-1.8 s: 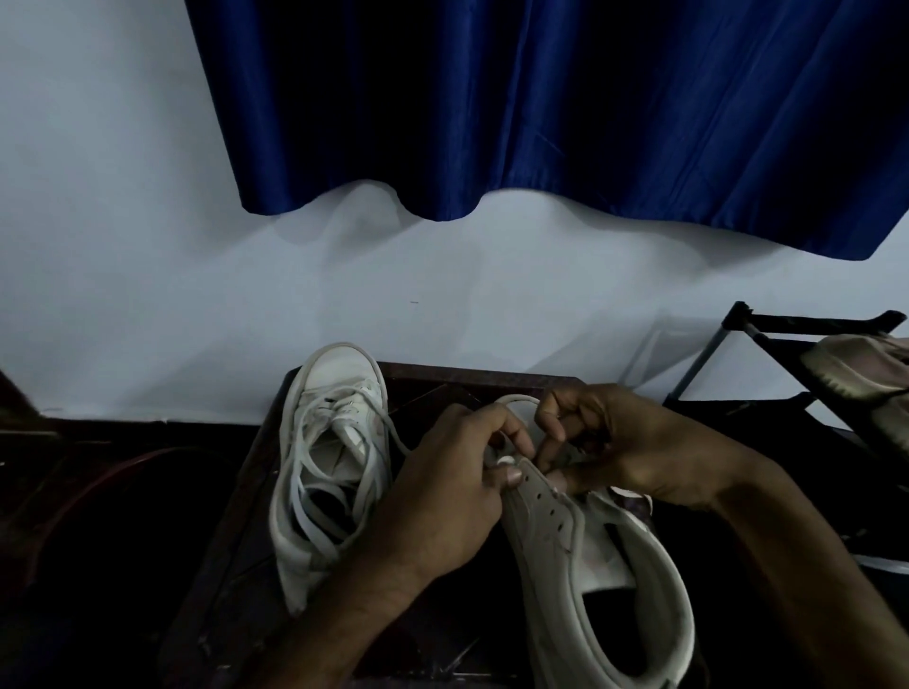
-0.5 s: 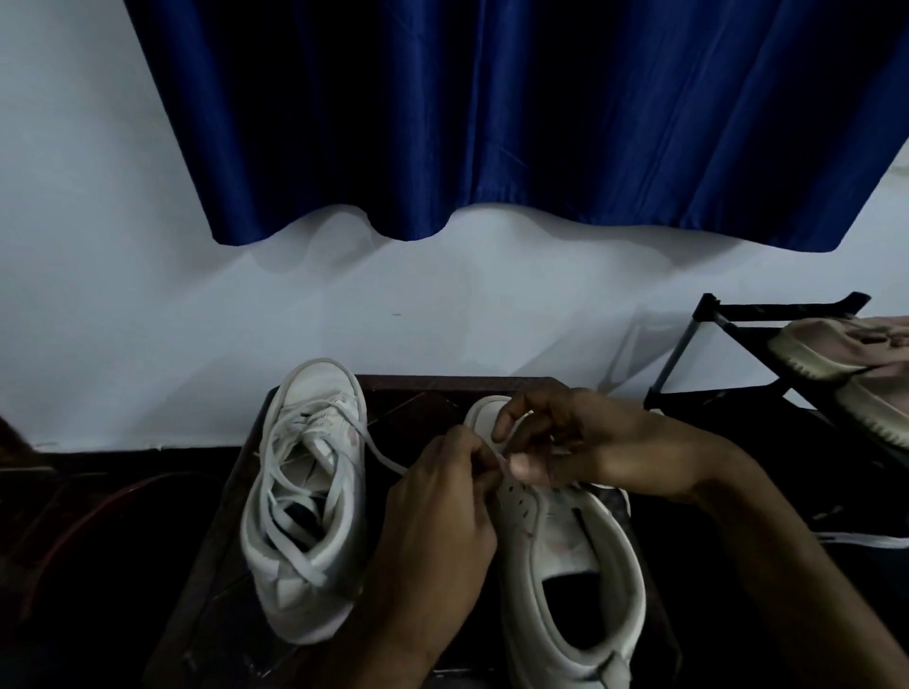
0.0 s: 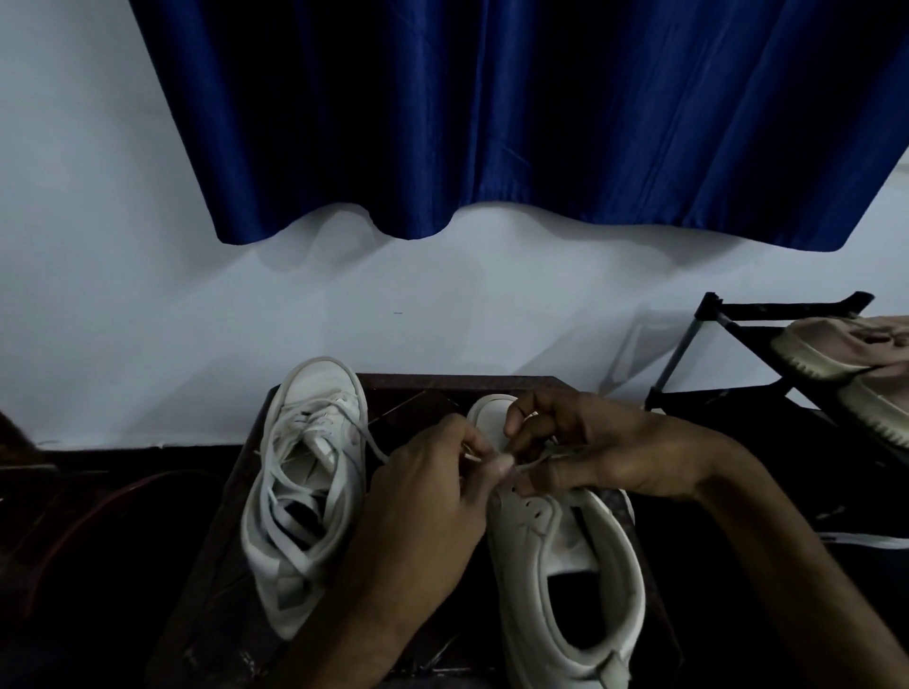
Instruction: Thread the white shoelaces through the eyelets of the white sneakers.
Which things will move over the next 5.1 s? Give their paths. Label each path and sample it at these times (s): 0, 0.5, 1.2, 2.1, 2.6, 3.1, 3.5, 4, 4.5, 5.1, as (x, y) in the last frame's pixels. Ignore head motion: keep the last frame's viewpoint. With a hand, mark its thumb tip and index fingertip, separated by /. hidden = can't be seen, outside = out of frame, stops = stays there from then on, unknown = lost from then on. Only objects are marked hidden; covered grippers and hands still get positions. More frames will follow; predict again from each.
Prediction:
white shoelace: (514, 463) (475, 445) (486, 474) (484, 469) (447, 414) (389, 480) (491, 463) (490, 463) (497, 461) (441, 492)
left hand: (504, 447)/(497, 451) (434, 381)/(453, 399) (475, 442)/(475, 460) (501, 445)/(480, 438) (388, 319)/(405, 338) (310, 272)/(261, 370) (507, 448)/(485, 439) (498, 473)/(485, 458) (505, 451)/(492, 440) (478, 603)/(463, 509)
right hand: (519, 490)/(507, 440) (525, 496)/(509, 442) (507, 411)/(478, 435) (511, 403)/(475, 433) (513, 400)/(477, 435) (511, 399)/(475, 436) (509, 396)/(474, 430) (523, 419)/(496, 438) (524, 458)/(521, 460) (513, 428)/(508, 426)

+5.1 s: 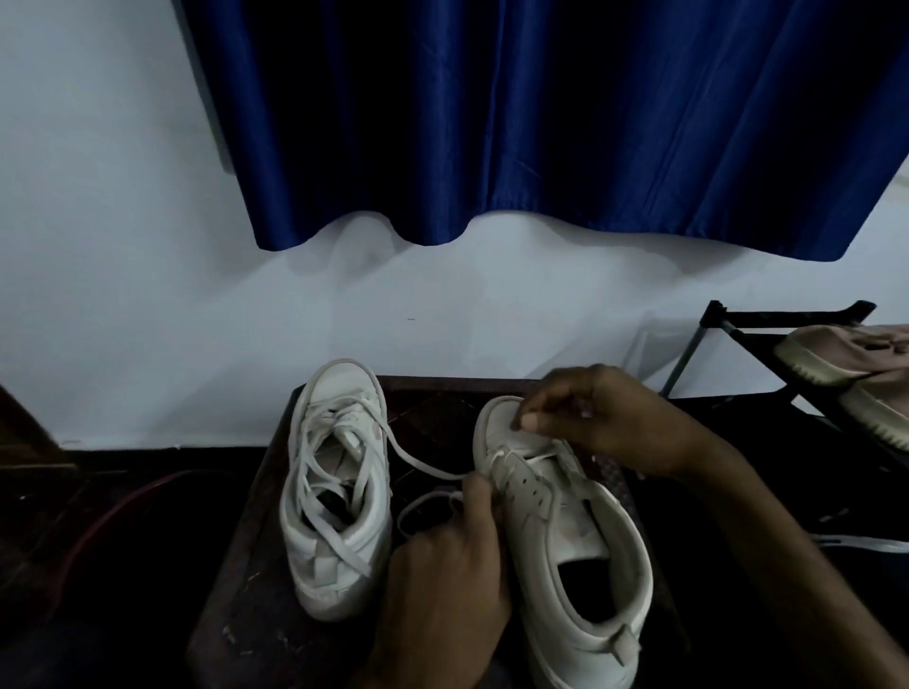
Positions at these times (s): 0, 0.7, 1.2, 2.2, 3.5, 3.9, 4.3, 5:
white sneaker: (565, 537) (565, 537) (565, 537) (565, 537) (571, 543) (582, 538) (579, 542) (507, 528)
white shoelace: (454, 486) (443, 517) (479, 304) hidden (543, 448) (530, 441) (542, 445) (544, 445)
left hand: (489, 591)/(475, 502) (515, 680)/(489, 533) (516, 673)/(498, 538) unknown
right hand: (523, 425)/(518, 423) (449, 343)/(449, 331) outside unknown

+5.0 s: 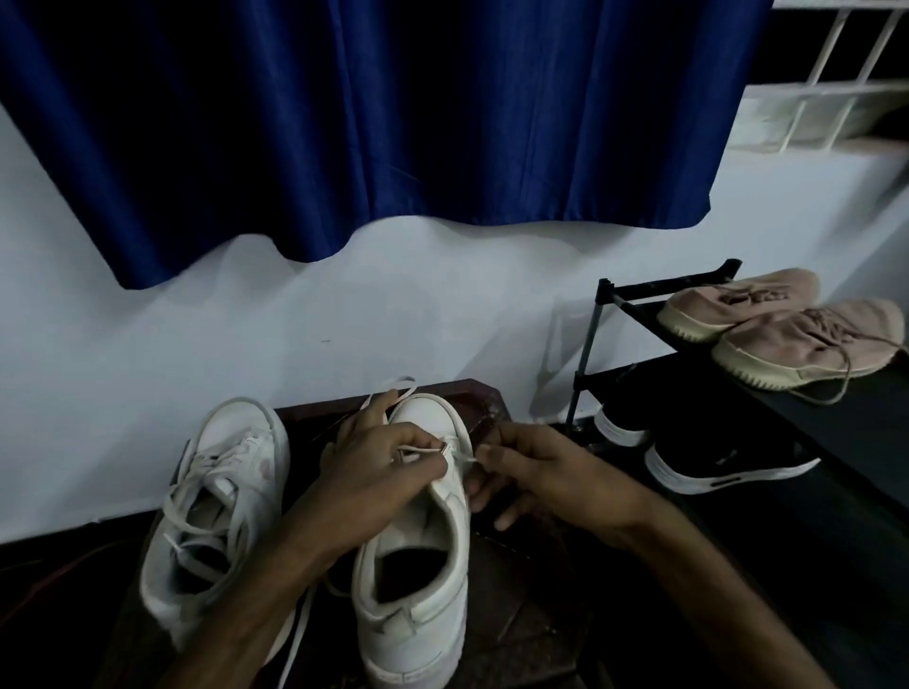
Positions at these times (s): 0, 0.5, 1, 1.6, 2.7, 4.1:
white shoelace: (433, 452) (439, 455) (475, 470) (494, 491) (486, 487) (461, 463)
left hand: (452, 469)/(463, 449) (470, 471)/(463, 472) (462, 478)/(460, 471) (462, 476)/(450, 435) (462, 466)/(472, 433) (436, 478)/(420, 396)
right hand: (476, 450)/(475, 471) (460, 452)/(469, 464) (480, 455)/(483, 467) (460, 465)/(468, 470) (454, 465)/(462, 468) (467, 483)/(482, 482)

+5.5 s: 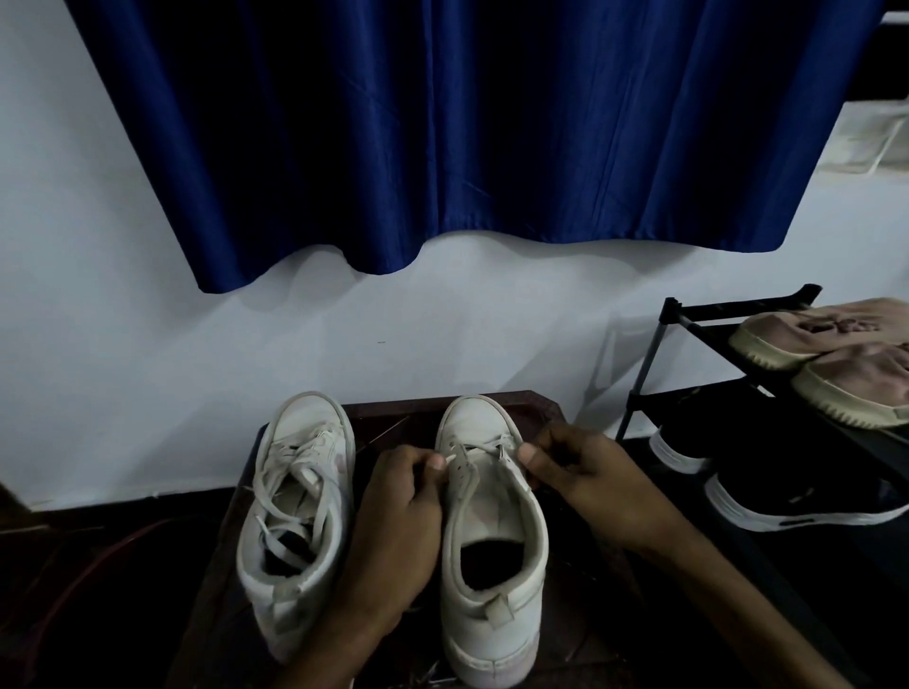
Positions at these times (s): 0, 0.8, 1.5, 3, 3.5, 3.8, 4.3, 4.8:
white sneaker: (490, 534) (495, 530) (497, 570) (515, 536) (491, 540) (491, 540) (502, 547) (517, 527)
white shoelace: (476, 449) (480, 448) (543, 375) (545, 452) (412, 562) (428, 530) (477, 434) (492, 447)
left hand: (434, 454)/(448, 460) (432, 450)/(443, 464) (555, 312)/(595, 360) (535, 470)/(555, 454) outside (393, 589)/(407, 583) (476, 423)/(476, 426) (498, 450)/(500, 450)
right hand: (513, 445)/(530, 472) (526, 453)/(531, 475) (536, 147)/(526, 72) (565, 466)/(561, 454) (552, 475)/(550, 461) (573, 460)/(573, 454) (495, 444)/(505, 458) (544, 447)/(516, 453)

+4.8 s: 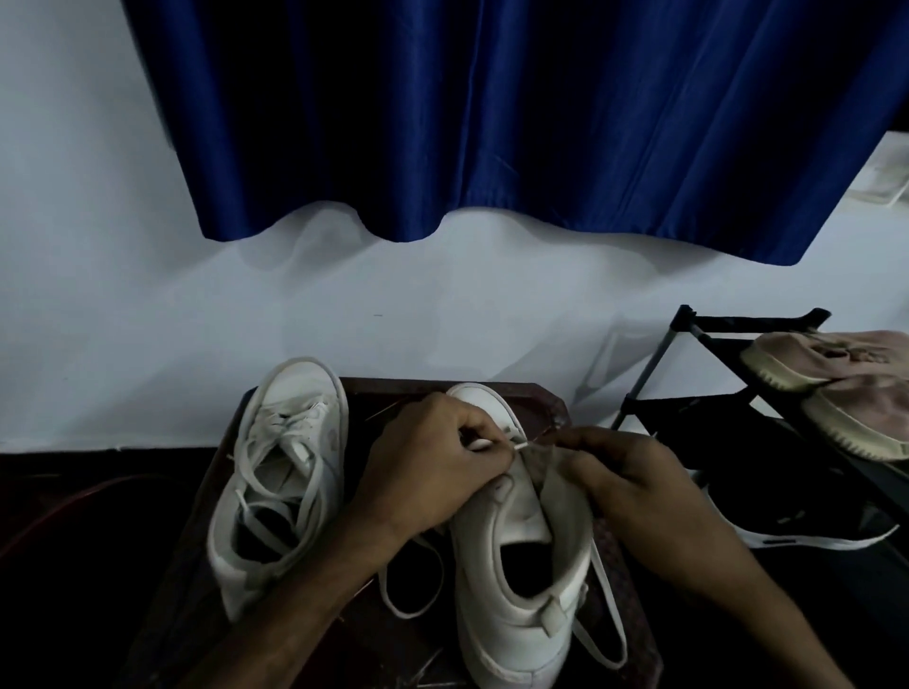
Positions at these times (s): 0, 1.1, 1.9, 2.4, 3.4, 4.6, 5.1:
white sneaker: (520, 531) (474, 542) stops
white shoelace: (504, 446) (540, 462) (566, 529) (559, 541) (586, 561) (582, 547) (596, 586)
left hand: (511, 451)/(513, 450) (516, 498)/(509, 473) (535, 507)/(508, 464) (538, 502)/(506, 468) (536, 494)/(499, 407) (537, 492)/(479, 397) (540, 490)/(474, 390)
right hand: (562, 453)/(531, 455) (548, 484)/(554, 493) (533, 471)/(542, 492) (518, 477)/(534, 500) (522, 485)/(543, 519) (517, 476)/(522, 496) (513, 476)/(523, 490)

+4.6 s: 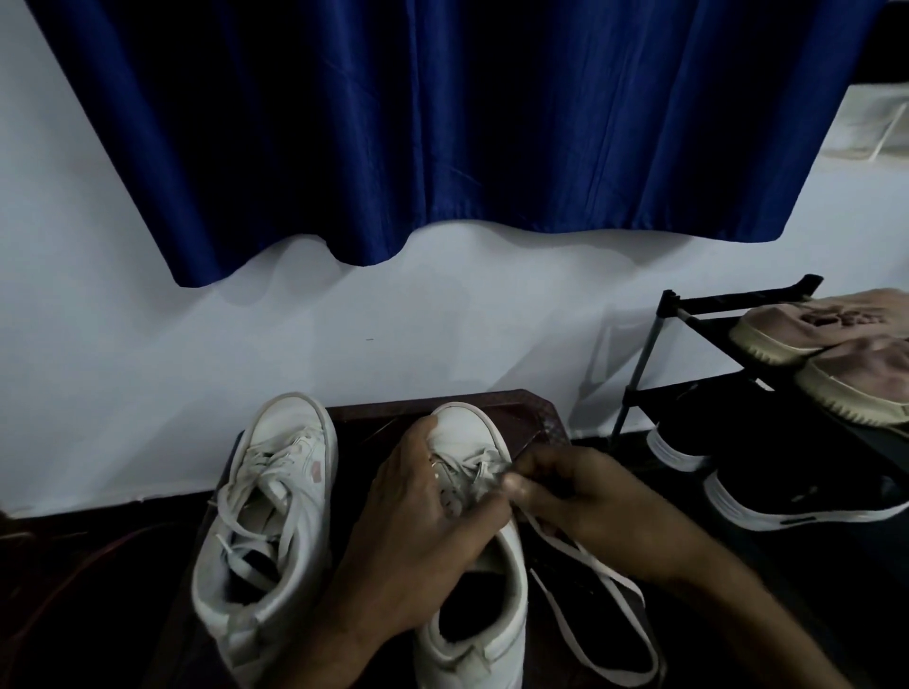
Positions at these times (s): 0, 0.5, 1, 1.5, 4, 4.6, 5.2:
white sneaker: (476, 551) (477, 553) (475, 544) (471, 540) (465, 515) (474, 538) (478, 542)
white shoelace: (568, 551) (586, 590) (570, 536) (557, 542) hidden (558, 508) (548, 519)
left hand: (513, 500)/(456, 408) (515, 498)/(450, 403) (449, 457)/(438, 450) (424, 477)/(425, 470) unknown
right hand: (496, 485)/(505, 505) (492, 485)/(507, 498) (500, 469)/(512, 504) (488, 461)/(504, 501) unknown

